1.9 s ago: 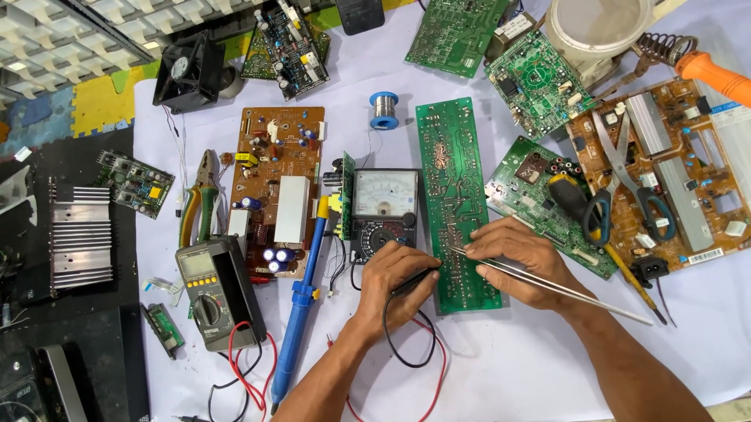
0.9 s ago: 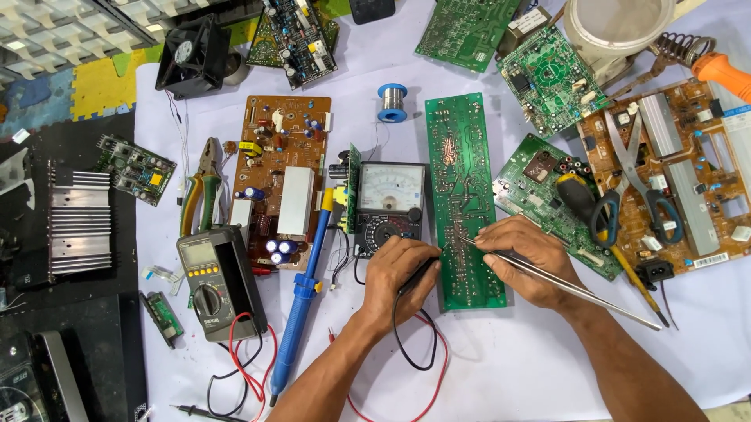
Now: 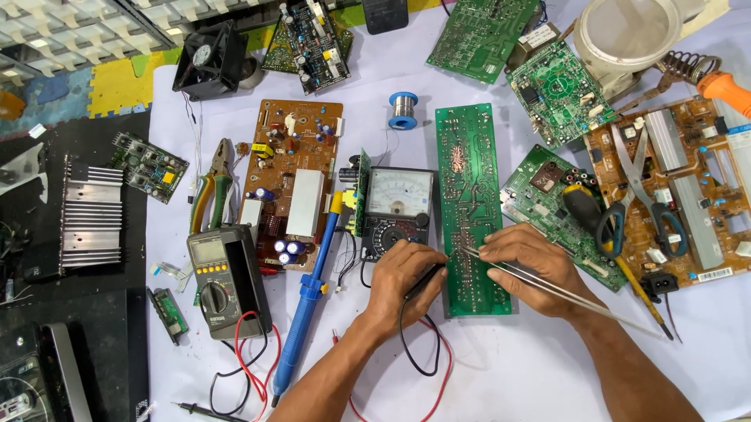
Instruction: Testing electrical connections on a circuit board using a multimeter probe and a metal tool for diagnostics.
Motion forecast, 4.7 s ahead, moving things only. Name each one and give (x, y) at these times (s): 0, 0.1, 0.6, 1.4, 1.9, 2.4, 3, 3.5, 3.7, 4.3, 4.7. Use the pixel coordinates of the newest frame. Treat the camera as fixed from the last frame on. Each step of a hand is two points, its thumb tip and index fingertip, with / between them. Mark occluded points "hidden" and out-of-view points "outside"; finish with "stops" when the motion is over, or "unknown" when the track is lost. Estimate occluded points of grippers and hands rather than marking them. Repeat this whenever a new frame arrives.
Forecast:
long metal tweezers: (568, 293) (568, 291) (571, 288) (570, 287) (561, 287) (559, 288) (550, 291) (558, 285) (560, 285) (556, 286) (569, 286)
right hand: (487, 271)/(484, 261) (487, 267)/(483, 258) (493, 264)/(489, 258) (499, 256)/(495, 246) (492, 262)/(489, 249) (490, 259)/(489, 248) (486, 262)/(483, 250) (489, 261)/(485, 250) (492, 260)/(488, 249) (490, 261)/(487, 248) (494, 272)/(488, 265)

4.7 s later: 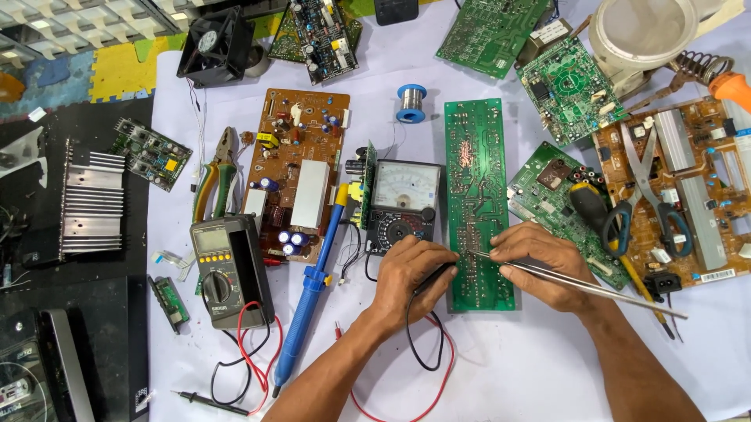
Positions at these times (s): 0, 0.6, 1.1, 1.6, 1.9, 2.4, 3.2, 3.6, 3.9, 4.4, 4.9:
long metal tweezers: (577, 284) (580, 281) (578, 283) (578, 290) (578, 285) (590, 274) (591, 276) (579, 269) (570, 276) (579, 242) (568, 230)
black multimeter probe with lead: (433, 277) (435, 282) (433, 279) (433, 281) (433, 287) (434, 282) (435, 283) (431, 265) (434, 262) (440, 236) (438, 220)
left hand: (457, 267)/(459, 260) (461, 277)/(463, 271) (458, 270)/(460, 263) (460, 274)/(462, 265) (461, 280)/(463, 273) (461, 277)/(463, 269) (463, 279)/(464, 272) (453, 256)/(456, 246) (457, 250)/(456, 239) (460, 224)/(461, 212) (452, 208)/(453, 197)
right hand: (501, 268)/(495, 261) (503, 259)/(498, 250) (503, 262)/(498, 252) (504, 268)/(500, 259) (500, 267)/(496, 260) (508, 264)/(505, 258) (508, 268)/(506, 263) (504, 250)/(502, 240) (496, 248)/(496, 238) (504, 216)/(502, 209) (493, 212)/(493, 203)

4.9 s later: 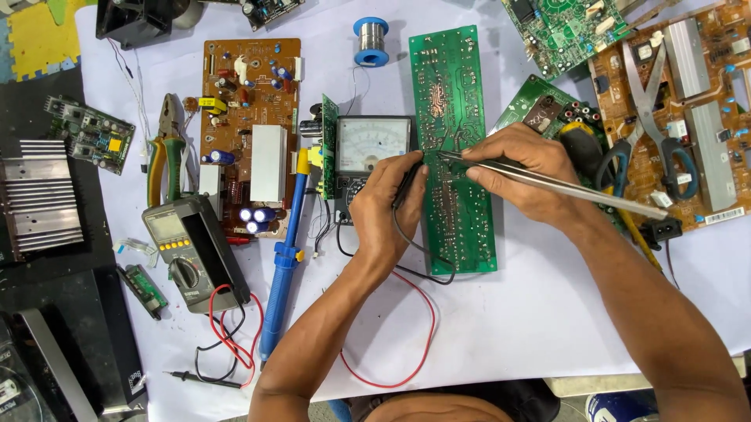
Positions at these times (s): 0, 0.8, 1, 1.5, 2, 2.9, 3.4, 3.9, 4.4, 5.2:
long metal tweezers: (553, 184) (535, 172) (537, 169) (525, 178) (532, 176) (528, 171) (520, 175) (538, 182) (538, 191) (556, 190)
left hand: (422, 167)/(422, 155) (423, 163)/(423, 151) (420, 161)/(421, 149) (424, 164)/(425, 154) (424, 168)/(428, 153) (425, 168)/(427, 153) (424, 168)/(428, 153) (425, 171)/(427, 157) (427, 174)/(430, 159) (432, 178)/(439, 167)
right hand: (469, 169)/(468, 157) (461, 147)/(461, 135) (462, 146)/(461, 133) (453, 151)/(454, 138) (468, 144)/(471, 131) (463, 140)/(464, 124) (450, 150)/(450, 134) (472, 147)/(474, 136) (471, 152)/(471, 146) (489, 151)/(486, 144)

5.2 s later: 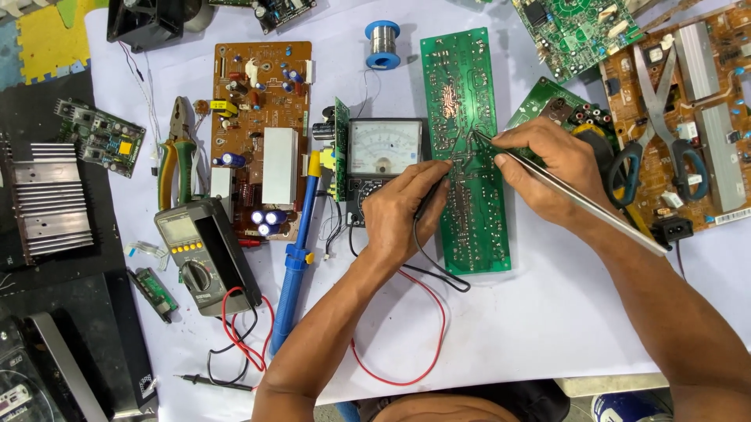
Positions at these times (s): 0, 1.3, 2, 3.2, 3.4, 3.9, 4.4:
long metal tweezers: (569, 191) (582, 220) (593, 225) (573, 222) (574, 217) (575, 222) (576, 216)
black multimeter probe with lead: (431, 195) (426, 195) (425, 201) (421, 205) stops
left hand: (445, 179)/(453, 169) (442, 178)/(447, 166) (447, 188)/(451, 180) (442, 191)/(447, 188) stops
right hand: (502, 153)/(498, 146) (511, 181)/(512, 171) (520, 180)/(518, 179) (487, 213)/(483, 205) (489, 212)/(485, 202) (487, 218)/(486, 210) (490, 220)/(488, 213)

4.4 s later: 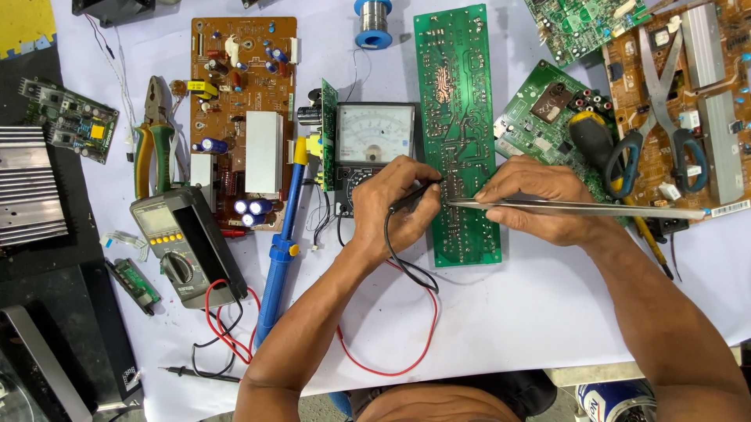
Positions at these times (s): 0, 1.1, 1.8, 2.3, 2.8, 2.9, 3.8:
black multimeter probe with lead: (412, 196) (410, 235) (407, 238) (402, 242) (405, 240) (405, 242) (404, 236)
left hand: (436, 182)/(439, 179) (436, 222)/(437, 218) (435, 228)/(436, 225) (430, 233)/(432, 227) (432, 231)/(435, 226) (434, 234)/(437, 229) (430, 223)/(435, 220)
right hand: (485, 211)/(483, 204) (489, 208)/(486, 201) (493, 209)/(486, 198) (497, 226)/(489, 224) (493, 216)/(486, 210) (495, 219)/(490, 211) (490, 211)/(485, 204)

